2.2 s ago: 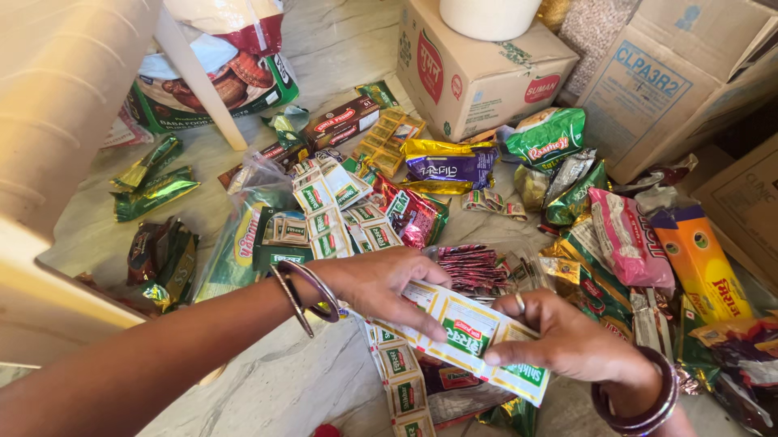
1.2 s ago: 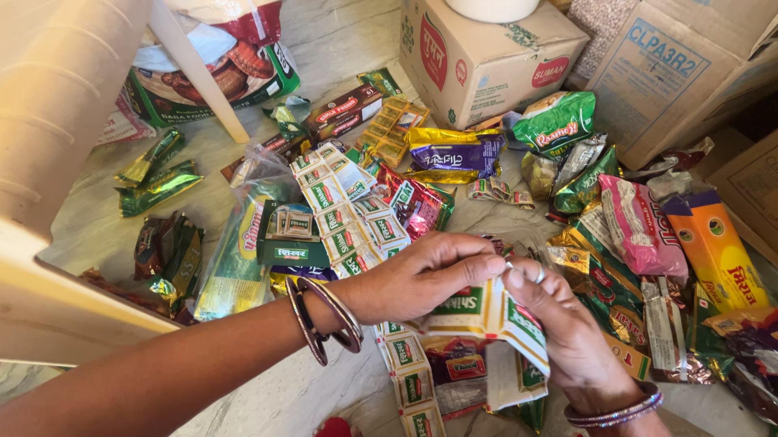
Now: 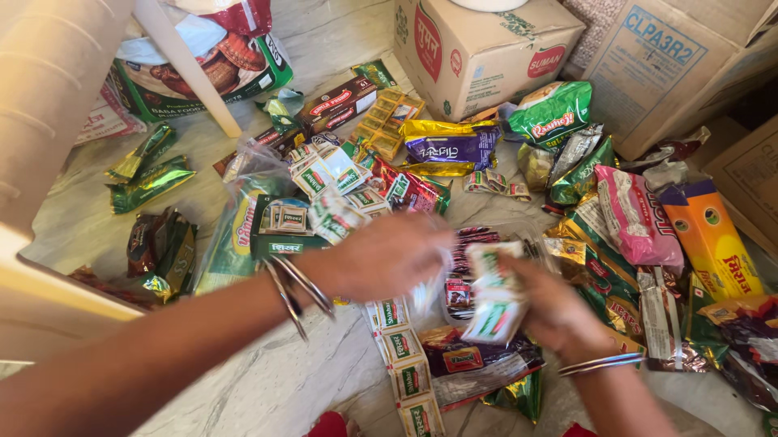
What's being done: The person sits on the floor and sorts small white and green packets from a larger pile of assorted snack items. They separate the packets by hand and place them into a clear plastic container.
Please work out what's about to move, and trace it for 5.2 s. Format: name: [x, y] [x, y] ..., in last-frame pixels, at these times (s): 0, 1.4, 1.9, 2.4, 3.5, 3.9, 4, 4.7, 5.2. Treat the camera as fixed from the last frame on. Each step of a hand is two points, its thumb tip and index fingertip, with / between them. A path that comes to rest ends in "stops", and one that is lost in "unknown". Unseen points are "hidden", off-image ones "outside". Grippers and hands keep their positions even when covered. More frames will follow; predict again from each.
long strip of white and green sachets: [336, 221] [337, 224] [332, 224] [312, 237] [320, 240] [323, 239] [326, 241] [326, 230] [335, 243]
stack of separated white and green sachets: [495, 295] [488, 339] [486, 338] [472, 336] [464, 349] [462, 352] [465, 356] [489, 296] [483, 316]
left hand: [439, 269]/[446, 251] [421, 301]/[422, 294] [442, 284]/[442, 286] [426, 289]/[422, 305] [418, 334]/[424, 323] [392, 369]/[394, 345] [393, 373]/[390, 347] [401, 274]/[396, 267] [483, 354]/[520, 356]
right hand: [501, 257]/[483, 258] [437, 316]/[449, 311] [447, 308]/[446, 319] [436, 297]/[438, 315] [432, 318]/[435, 337] [429, 354]/[426, 343] [424, 362]/[432, 341] [475, 255]/[468, 268] [451, 335]/[442, 321]

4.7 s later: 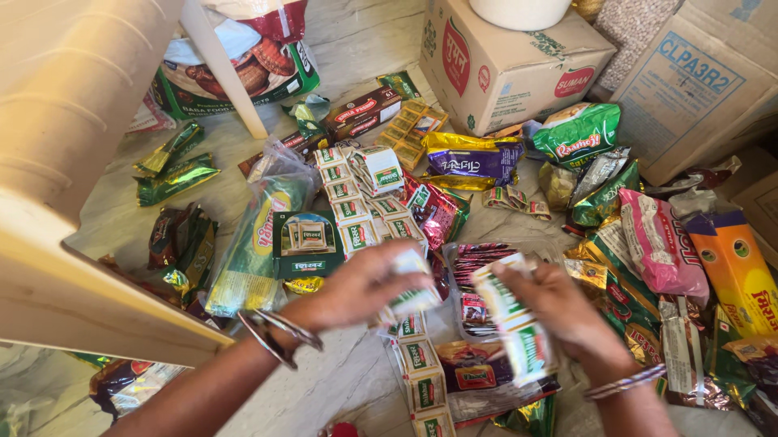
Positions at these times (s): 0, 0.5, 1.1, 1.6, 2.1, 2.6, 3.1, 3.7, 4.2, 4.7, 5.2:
long strip of white and green sachets: [359, 240] [367, 254] [370, 248] [370, 247] [358, 247] [354, 248] [352, 250] [329, 249] [343, 239] [337, 247] [341, 248]
stack of separated white and green sachets: [513, 318] [508, 339] [500, 370] [504, 375] [496, 369] [489, 354] [497, 362] [481, 372] [495, 345] [553, 270] [493, 312]
left hand: [430, 291]/[425, 282] [511, 380]/[552, 387] [438, 329]/[422, 320] [452, 316]/[440, 316] [442, 304]/[439, 307] [439, 295]/[435, 299] [446, 301]/[435, 307] [407, 359]/[411, 351] [423, 305]/[421, 294] [428, 309]/[406, 298] [418, 325]/[409, 307]
right hand: [501, 275]/[492, 288] [470, 353]/[461, 339] [450, 350]/[439, 338] [453, 331]/[446, 341] [452, 317]/[448, 338] [449, 303]/[441, 322] [458, 311]/[456, 323] [438, 331]/[436, 350] [467, 306]/[465, 321] [569, 265]/[568, 239] [521, 308]/[501, 291]

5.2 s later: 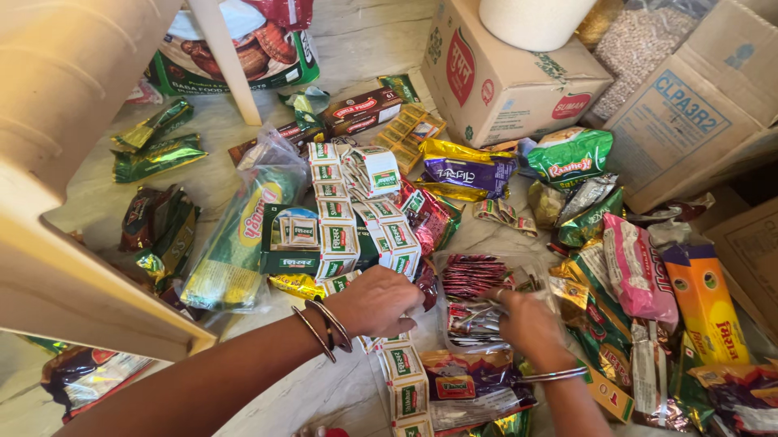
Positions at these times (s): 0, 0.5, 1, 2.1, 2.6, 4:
long strip of white and green sachets: [339, 246] [346, 248] [348, 249] [355, 258] stops
stack of separated white and green sachets: [480, 322] [478, 320] [474, 319] [486, 272] [493, 310] [522, 303]
left hand: [409, 330]/[401, 311] [434, 363]/[446, 350] [417, 351]/[432, 349] [488, 252]/[485, 239] [507, 307]/[517, 242] [514, 356]/[547, 237]
right hand: [508, 320]/[490, 302] [502, 314]/[502, 289] [470, 332]/[484, 311] [509, 287]/[493, 279] [536, 269]/[507, 266] [513, 289]/[502, 285]

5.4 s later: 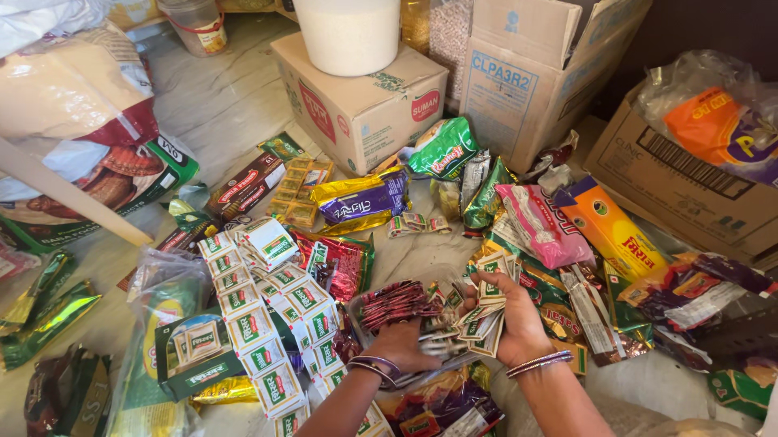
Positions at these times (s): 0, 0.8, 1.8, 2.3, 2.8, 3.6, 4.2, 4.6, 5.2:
stack of separated white and green sachets: [486, 303] [492, 302] [465, 305] [468, 305] [464, 310] [553, 261] [554, 256] [549, 259] [480, 290]
left hand: [436, 366]/[417, 324] [427, 358]/[417, 329] [466, 317]/[449, 273] [444, 270]/[450, 262] [458, 282]/[451, 261] [409, 312]/[412, 303] [460, 316]/[471, 310] [435, 286]/[429, 278] [452, 268]/[454, 259]
right hand: [485, 274]/[477, 277] [493, 269]/[484, 272] [466, 283]/[450, 283] [459, 293]/[445, 288] [468, 301]/[453, 291] [561, 254]/[547, 223] [572, 246]/[553, 215] [558, 249]/[543, 223] [484, 284]/[468, 270]

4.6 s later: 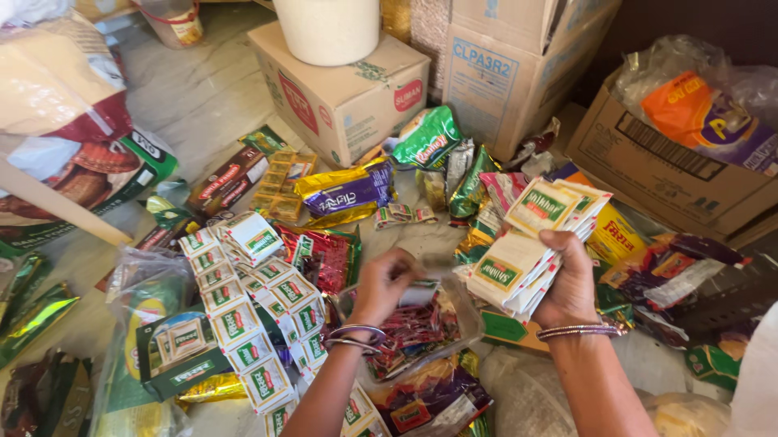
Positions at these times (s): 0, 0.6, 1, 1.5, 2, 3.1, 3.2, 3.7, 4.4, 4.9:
stack of separated white and green sachets: [532, 245] [465, 279] [459, 282] [423, 259] [490, 249] [479, 306] [479, 306] [479, 307] [481, 308] [488, 304]
bunch of small red sachets: [401, 328] [401, 328] [401, 328] [401, 328] [401, 328] [396, 304] [398, 305] [391, 284] [417, 320] [438, 310]
left hand: [421, 277]/[414, 269] [436, 258]/[438, 249] [442, 273]/[455, 248] [421, 285]/[421, 254] [419, 262]/[415, 240] [402, 337]/[387, 293] [402, 335]/[390, 290] [397, 304]/[398, 279] [421, 302]/[428, 305] [447, 291]/[462, 278]
right hand: [540, 235]/[525, 210] [469, 273]/[453, 260] [461, 269]/[450, 252] [406, 291]/[443, 255] [484, 238]/[480, 227] [474, 280]/[469, 284] [472, 280]/[468, 284] [473, 280]/[470, 284] [472, 279]/[470, 282] [483, 277]/[480, 278]

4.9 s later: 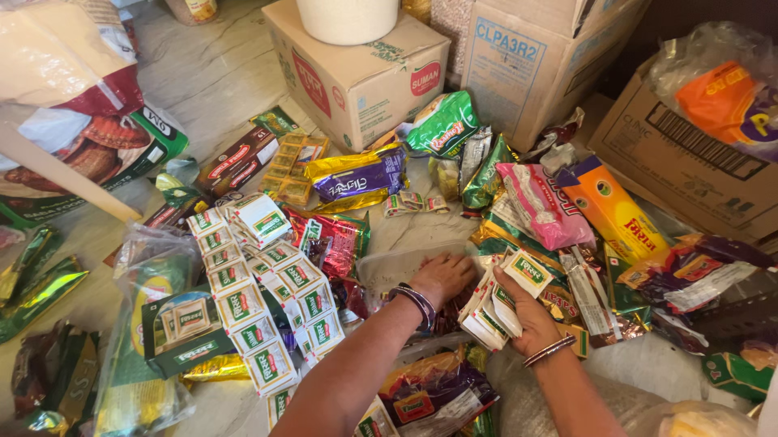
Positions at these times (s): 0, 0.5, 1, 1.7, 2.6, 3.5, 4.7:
stack of separated white and green sachets: [501, 300] [516, 281] [392, 323] [384, 349] [413, 350] [429, 323] [430, 322]
clear plastic container: [413, 297] [410, 323] [392, 363] [387, 349] [391, 342] stops
bunch of small red sachets: [452, 303] [455, 302] [428, 301] [383, 299] stops
small gold foil packet: hidden [477, 251] [394, 255] stops
left hand: [458, 285]/[474, 271] [457, 274]/[471, 267] [405, 282]/[404, 273] [376, 316]/[395, 278] [404, 397]/[411, 343] [400, 326]/[424, 297] [395, 346]/[423, 302]
right hand: [498, 271]/[494, 273] [510, 256]/[507, 252] [394, 366]/[382, 317] [396, 341]/[387, 321] [427, 391]/[406, 308] [433, 362]/[434, 363] [414, 385]/[429, 362]

